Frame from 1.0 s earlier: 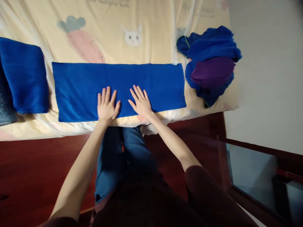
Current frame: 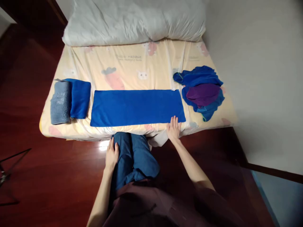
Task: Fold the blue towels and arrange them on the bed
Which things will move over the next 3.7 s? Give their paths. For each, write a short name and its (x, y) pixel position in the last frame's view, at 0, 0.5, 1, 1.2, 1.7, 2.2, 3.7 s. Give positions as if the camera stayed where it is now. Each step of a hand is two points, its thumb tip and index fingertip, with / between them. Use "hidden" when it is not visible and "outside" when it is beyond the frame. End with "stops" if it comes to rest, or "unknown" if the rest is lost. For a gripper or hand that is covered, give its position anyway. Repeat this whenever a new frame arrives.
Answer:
left hand: (115, 142)/(112, 135) (125, 157)/(120, 147) (127, 157)/(122, 146) (134, 156)/(130, 145) (151, 138)/(148, 132) (143, 130)/(145, 127) (141, 120)/(146, 113)
right hand: (169, 122)/(173, 116) (139, 156)/(141, 145) unknown

